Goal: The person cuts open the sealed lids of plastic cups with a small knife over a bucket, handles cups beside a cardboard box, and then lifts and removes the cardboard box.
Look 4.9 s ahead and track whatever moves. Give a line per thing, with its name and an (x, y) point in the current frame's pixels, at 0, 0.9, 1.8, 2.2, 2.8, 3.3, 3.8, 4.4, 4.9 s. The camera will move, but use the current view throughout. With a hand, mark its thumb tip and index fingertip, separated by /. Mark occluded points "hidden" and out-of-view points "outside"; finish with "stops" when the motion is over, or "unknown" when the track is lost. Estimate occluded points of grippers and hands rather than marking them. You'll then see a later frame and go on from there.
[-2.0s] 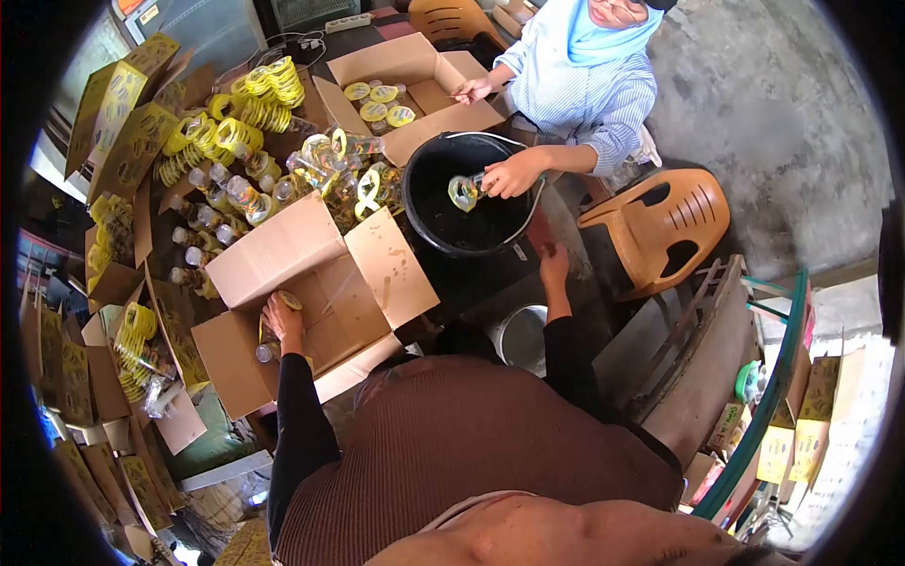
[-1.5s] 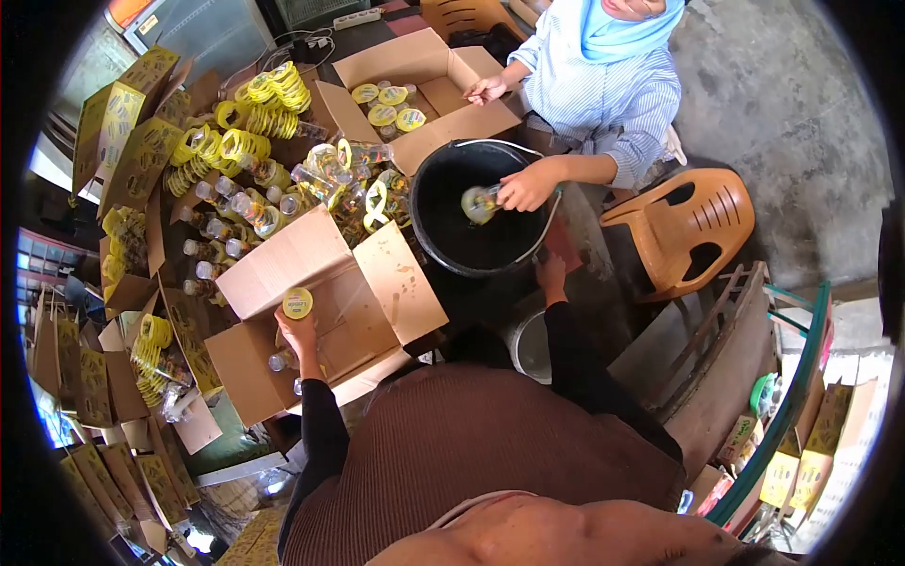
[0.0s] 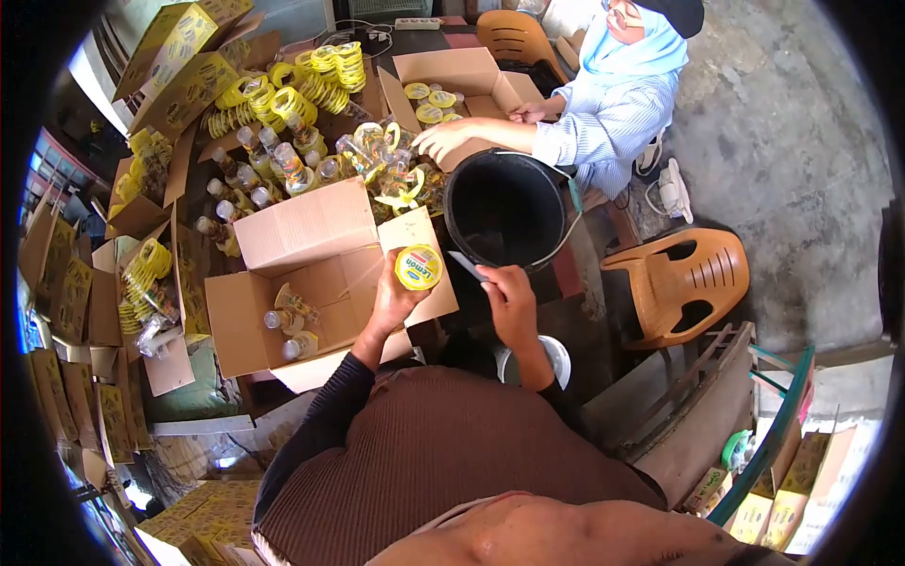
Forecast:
small knife: (465, 265) (511, 223) (506, 228) (515, 222) (510, 226) (512, 231) (561, 239) (565, 288) (537, 282)
clear plastic cup with yellow lid: (417, 269) (499, 221) (497, 224) (498, 225) (500, 228) (502, 232) (502, 231) (493, 210) (490, 230)
left hand: (432, 282)/(411, 246) (513, 234)/(495, 195) (511, 239)/(492, 206) (508, 241)/(495, 206) (508, 246)/(496, 211) (509, 247)/(500, 212) (510, 246)/(499, 212) (515, 206)/(499, 186) (496, 241)/(487, 207)
right hand: (487, 281)/(482, 264) (525, 234)/(518, 218) (515, 235)/(507, 226) (544, 230)/(533, 221) (524, 233)/(515, 225) (528, 235)/(521, 227) (578, 248)/(575, 238) (568, 291)/(570, 283) (542, 285)/(544, 278)

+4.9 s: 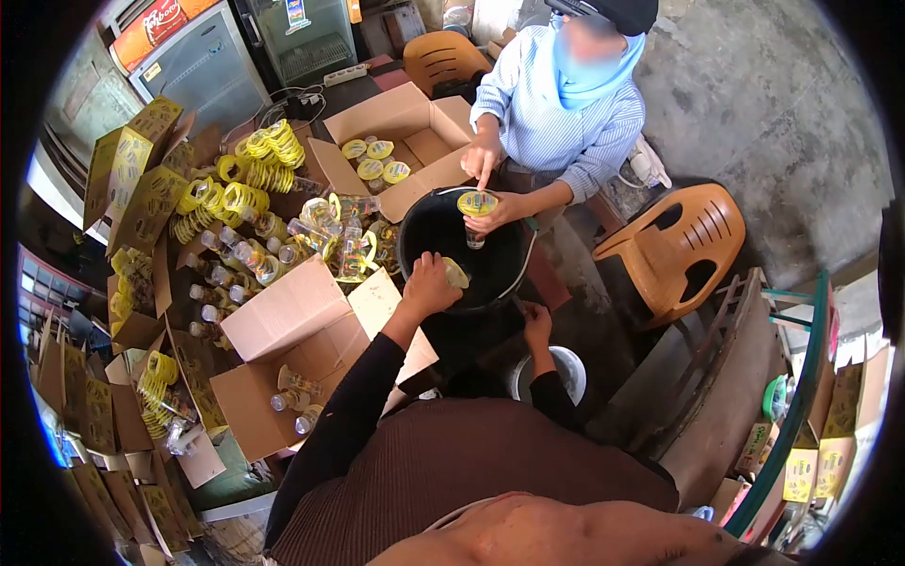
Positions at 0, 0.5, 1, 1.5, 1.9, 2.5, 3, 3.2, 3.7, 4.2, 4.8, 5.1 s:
small knife: (519, 304) (526, 308) (546, 304) (483, 296) stops
clear plastic cup with yellow lid: (448, 275) (447, 283) (442, 285) (436, 279) (432, 283) (435, 284) (431, 276) (407, 264) (309, 225) hidden hidden hidden
left hand: (457, 283)/(439, 252) (439, 299)/(438, 274) (433, 297)/(434, 275) (429, 296)/(426, 273) (424, 299)/(423, 276) (428, 301)/(428, 281) (423, 304)/(421, 282) (403, 292)/(388, 277) (335, 229)/(312, 239) (306, 288)/(292, 286) (300, 371)/(284, 372) (308, 361)/(285, 358)
right hand: (524, 306)/(524, 298) (531, 312)/(532, 304) (550, 307)/(551, 297) (501, 300)/(492, 291) stops

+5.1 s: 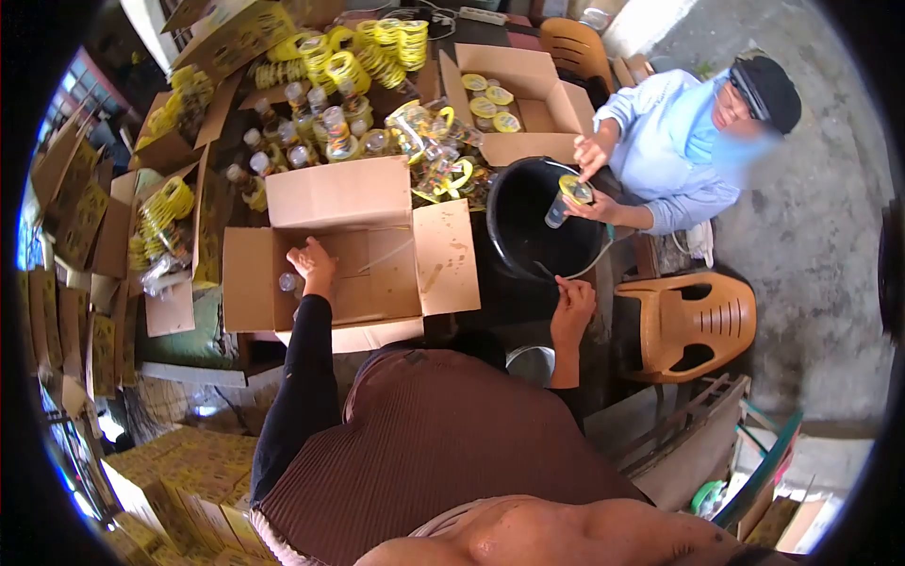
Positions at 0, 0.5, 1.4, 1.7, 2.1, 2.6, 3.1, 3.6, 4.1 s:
small knife: (546, 270) (563, 283) (566, 253) (557, 247) (553, 250) (567, 251) (558, 253) stops
clear plastic cup with yellow lid: (307, 259) (360, 238) (546, 244) stops
left hand: (335, 255)/(312, 241) (366, 245)/(350, 221) (554, 262)/(550, 224) (548, 257)/(547, 222) (545, 256)/(547, 223) (545, 258)/(548, 223) (544, 261)/(549, 228) stops
right hand: (561, 283)/(559, 273) (574, 302)/(575, 291) (578, 275)/(578, 258) (568, 265)/(566, 248) (559, 259)/(554, 246) (584, 265)/(578, 251) (570, 265)/(564, 253) (567, 261)/(560, 250) (576, 266)/(568, 252)

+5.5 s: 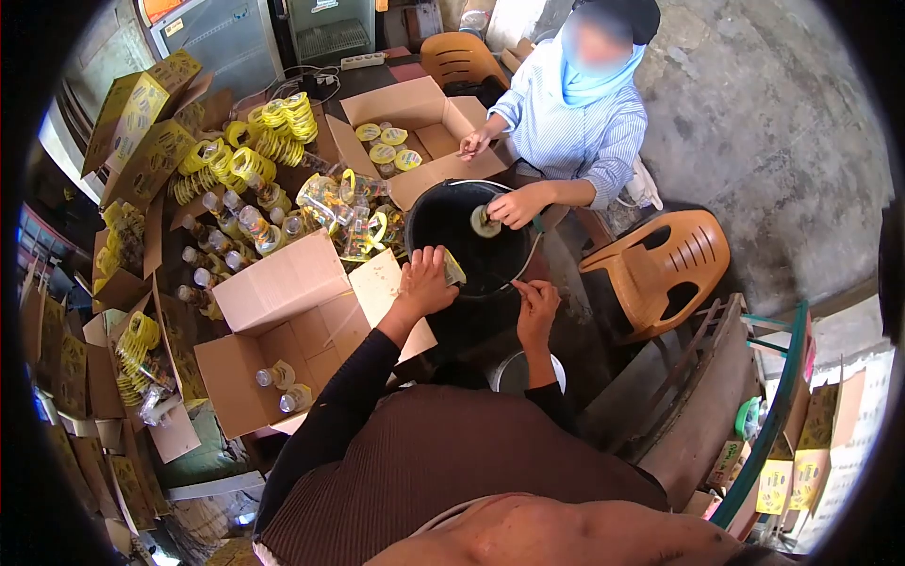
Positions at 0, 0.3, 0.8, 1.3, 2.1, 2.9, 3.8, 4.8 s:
small knife: (506, 284) (503, 287) (503, 286) (501, 286) (501, 285) (479, 261) (461, 263) (461, 263)
clear plastic cup with yellow lid: (447, 269) (448, 266) (450, 272) (449, 263) (454, 260) (441, 268) (369, 231) hidden
left hand: (452, 281)/(440, 247) (444, 282)/(442, 250) (439, 282)/(444, 258) (442, 275)/(445, 256) (435, 274)/(445, 257) (429, 279)/(423, 258) (371, 239)/(354, 236) (347, 236)/(317, 225)
right hand: (522, 290)/(516, 277) (519, 290)/(512, 278) (516, 293)/(509, 281) (515, 290)/(509, 280) (515, 293)/(509, 281) (498, 268)/(490, 259) (479, 266)/(472, 259) (479, 267)/(471, 260)

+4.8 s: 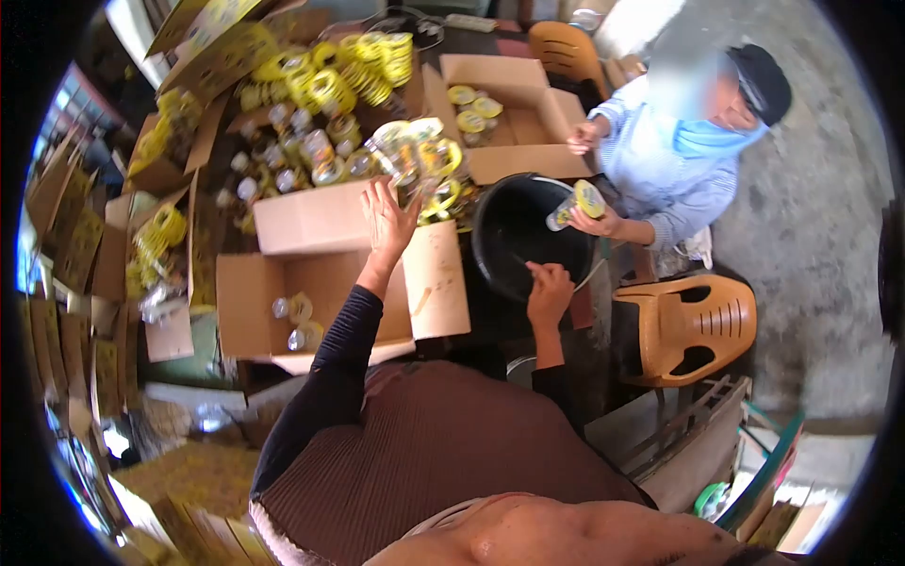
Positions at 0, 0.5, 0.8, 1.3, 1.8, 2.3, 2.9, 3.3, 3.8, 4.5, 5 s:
small knife: (520, 260) (523, 260) (521, 267) (537, 285) (544, 285) (549, 275) (535, 267) (552, 260) (538, 259) (575, 269) (578, 291)
clear plastic cup with yellow lid: (290, 307) (292, 309) (299, 306) (372, 252) (486, 260) (526, 265) (527, 270) (523, 259) (527, 259) (523, 244) (515, 241)
left hand: (416, 195)/(389, 175) (292, 309)/(285, 296) (292, 295)/(292, 293) (352, 280)/(360, 246) (485, 286)/(497, 253) (532, 280)/(537, 250) (532, 284)/(538, 256) (534, 278)/(533, 246) (530, 272)/(531, 238) (531, 255)/(523, 220) (511, 250)/(512, 217)
right hand: (536, 270)/(531, 261) (537, 268)/(532, 259) (538, 278)/(536, 266) (551, 298)/(551, 287) (558, 303)/(560, 290) (566, 293)/(563, 277) (546, 277)/(541, 264) (571, 279)/(566, 265) (548, 270)/(545, 258) (593, 286)/(591, 275) (592, 308)/(593, 299)

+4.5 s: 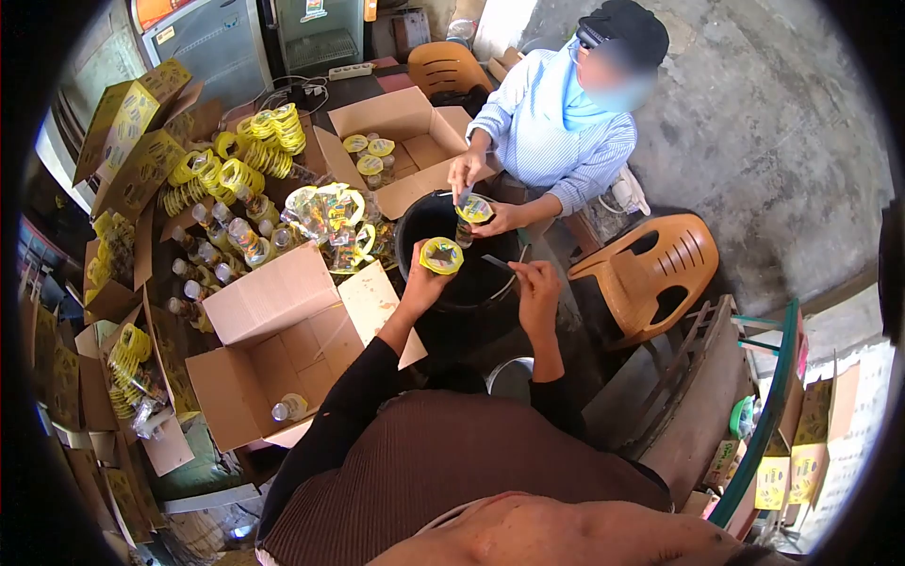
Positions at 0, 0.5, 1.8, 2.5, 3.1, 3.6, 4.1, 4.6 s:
small knife: (496, 262) (510, 281) (502, 279) (455, 269) (450, 268) stops
clear plastic cup with yellow lid: (440, 258) (427, 258) (440, 273) (418, 265) (296, 227) (292, 217) (286, 222) (309, 297)
left hand: (456, 265)/(436, 237) (437, 268)/(427, 238) (428, 279)/(431, 260) (411, 292)/(409, 267) (298, 244)/(283, 248) (299, 223)/(281, 229) (297, 234)/(278, 232) (319, 309)/(299, 304)
right hand: (519, 270)/(512, 261) (529, 291)/(527, 283) (519, 291)/(517, 281) (467, 271)/(461, 262) stops

